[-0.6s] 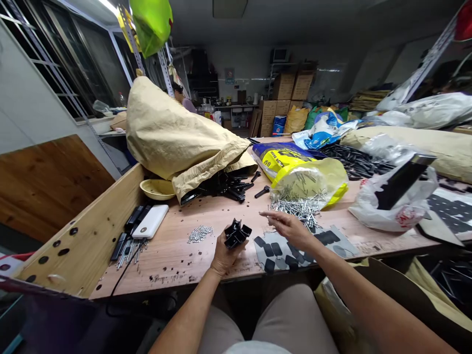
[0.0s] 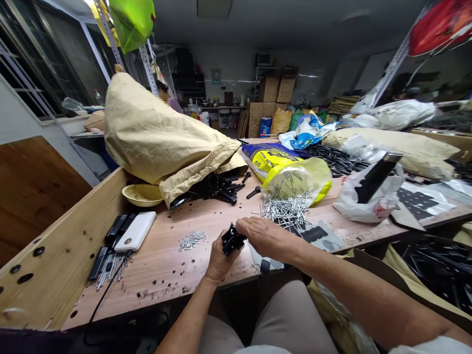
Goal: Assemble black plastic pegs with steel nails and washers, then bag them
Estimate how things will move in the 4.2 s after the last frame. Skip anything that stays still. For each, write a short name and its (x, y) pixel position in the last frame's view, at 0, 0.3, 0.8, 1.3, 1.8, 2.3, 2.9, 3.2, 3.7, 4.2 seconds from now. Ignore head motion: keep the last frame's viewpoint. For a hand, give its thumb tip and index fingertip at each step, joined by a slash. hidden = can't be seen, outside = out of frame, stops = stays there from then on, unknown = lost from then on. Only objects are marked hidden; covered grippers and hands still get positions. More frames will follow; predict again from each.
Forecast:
steel nail: hidden hidden hidden hidden (260, 207) (243, 208) (231, 221) hidden hidden hidden
steel nail: hidden hidden hidden hidden hidden hidden hidden hidden (259, 212) (221, 227)
right hand: (254, 236)/(243, 237) (245, 234)/(239, 229) (292, 221)/(289, 216) (244, 223)/(237, 214) (261, 207)/(257, 205) (245, 199)/(241, 188) (233, 220)/(225, 218) (254, 206)/(249, 205) (257, 204)/(255, 205) (226, 222)/(222, 225)

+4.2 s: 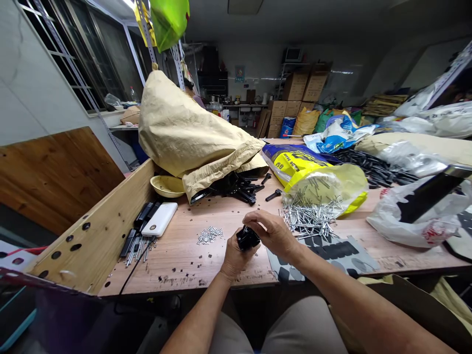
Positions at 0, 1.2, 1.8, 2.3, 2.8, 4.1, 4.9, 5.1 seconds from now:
bunch of black plastic pegs: (247, 238) (244, 231) (246, 239) (253, 234) (265, 241) (247, 236) (246, 236) (250, 238)
left hand: (258, 246)/(251, 238) (256, 240)/(247, 228) (259, 245)/(250, 230) (271, 252)/(257, 228) (273, 250)/(261, 225) (267, 246)/(252, 220) (266, 251)/(248, 215) (269, 251)/(252, 214)
right hand: (250, 221)/(245, 224) (278, 201)/(277, 201) (253, 239)/(248, 228) (285, 234)/(264, 211) (295, 231)/(269, 211) (281, 240)/(271, 223) (276, 238)/(270, 222) (267, 241)/(262, 230)

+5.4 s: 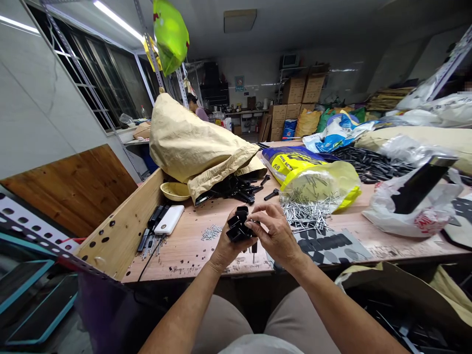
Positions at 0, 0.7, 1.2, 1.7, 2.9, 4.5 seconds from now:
bunch of black plastic pegs: (240, 226) (238, 220) (233, 216) (232, 215) (246, 213) (260, 221)
left hand: (258, 238)/(245, 209) (256, 236)/(246, 214) (244, 218)/(237, 209) (246, 216)/(239, 206) (259, 222)/(251, 210) (252, 233)/(244, 209)
right hand: (247, 223)/(245, 223) (250, 224)/(249, 208) (265, 229)/(260, 220) (249, 236)/(251, 223) (254, 227)/(254, 210) (276, 225)/(279, 212)

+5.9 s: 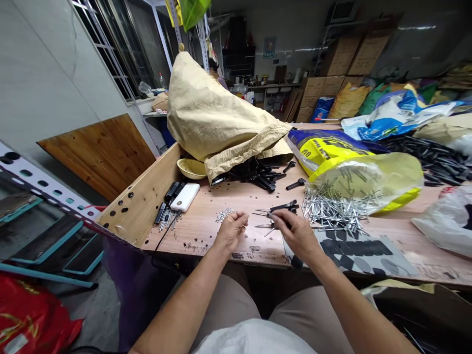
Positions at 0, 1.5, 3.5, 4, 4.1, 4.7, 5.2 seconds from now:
black plastic peg with nail: (274, 226) (273, 245) hidden hidden hidden hidden hidden
black plastic peg with nail: hidden hidden hidden (271, 217) (269, 217) (266, 235) (272, 245)
small steel washer: (244, 225) (266, 238) hidden hidden hidden hidden hidden
small steel washer: hidden hidden hidden hidden (245, 223) (256, 230) (263, 240)
left hand: (250, 217)/(248, 219) (268, 239)/(265, 233) (239, 218)/(241, 219) (244, 219)/(244, 222) (246, 221)/(243, 222) (258, 228)/(254, 230) (267, 237)/(262, 244)
right hand: (275, 217)/(271, 217) (271, 245)/(273, 256) unknown

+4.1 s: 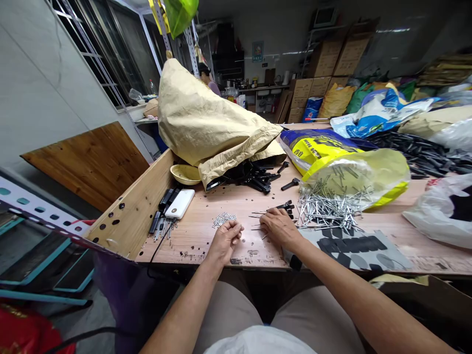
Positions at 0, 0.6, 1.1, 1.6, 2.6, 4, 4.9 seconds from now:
black plastic peg with nail: (265, 220) (263, 239) (269, 249) (277, 250) (293, 254) hidden hidden
small steel washer: (241, 228) (253, 235) (260, 244) (269, 243) (282, 245) hidden hidden
left hand: (242, 226)/(240, 227) (254, 233)/(251, 235) (264, 241)/(259, 249) (271, 245)/(269, 243) (282, 246)/(278, 242) (226, 227)/(228, 228) (243, 229)/(240, 229)
right hand: (263, 223)/(264, 226) (263, 241)/(263, 245) (269, 251)/(268, 256) (273, 247)/(275, 260) (293, 249)/(293, 259) (347, 265)/(343, 263) (264, 223)/(258, 222)

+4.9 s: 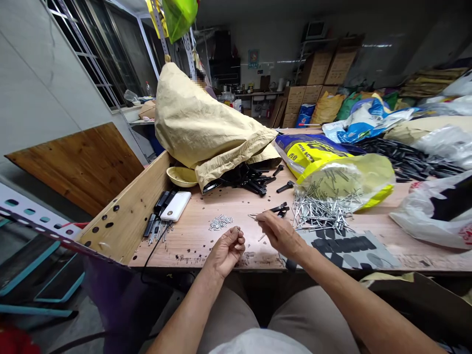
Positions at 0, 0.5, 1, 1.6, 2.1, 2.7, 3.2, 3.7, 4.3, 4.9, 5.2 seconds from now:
black plastic peg with nail: (257, 218) (263, 251) (270, 259) (271, 254) (272, 254) (385, 247) (299, 274) hidden hidden hidden hidden
black plastic peg with nail: hidden hidden hidden hidden hidden hidden hidden (273, 212) (261, 211) (255, 234) (258, 243)
small steel washer: (240, 231) (255, 247) (263, 254) (263, 245) (265, 247) hidden hidden hidden hidden hidden hidden
small steel washer: hidden hidden hidden hidden hidden hidden hidden hidden (226, 232) (245, 233) (249, 241)
left hand: (240, 230)/(238, 231) (257, 246)/(254, 249) (264, 255)/(264, 253) (266, 247)/(261, 241) (267, 241)/(266, 244) (253, 238)/(248, 230) (230, 238)/(229, 231) (219, 234)/(221, 231) (229, 232)/(227, 234) (247, 234)/(242, 234) (252, 240)/(246, 240)
right hand: (261, 224)/(255, 223) (265, 254)/(264, 260) (269, 261)/(272, 270) (271, 256)/(272, 263) (271, 253)/(274, 265) (372, 246)/(368, 247) (305, 273)/(308, 280) unknown

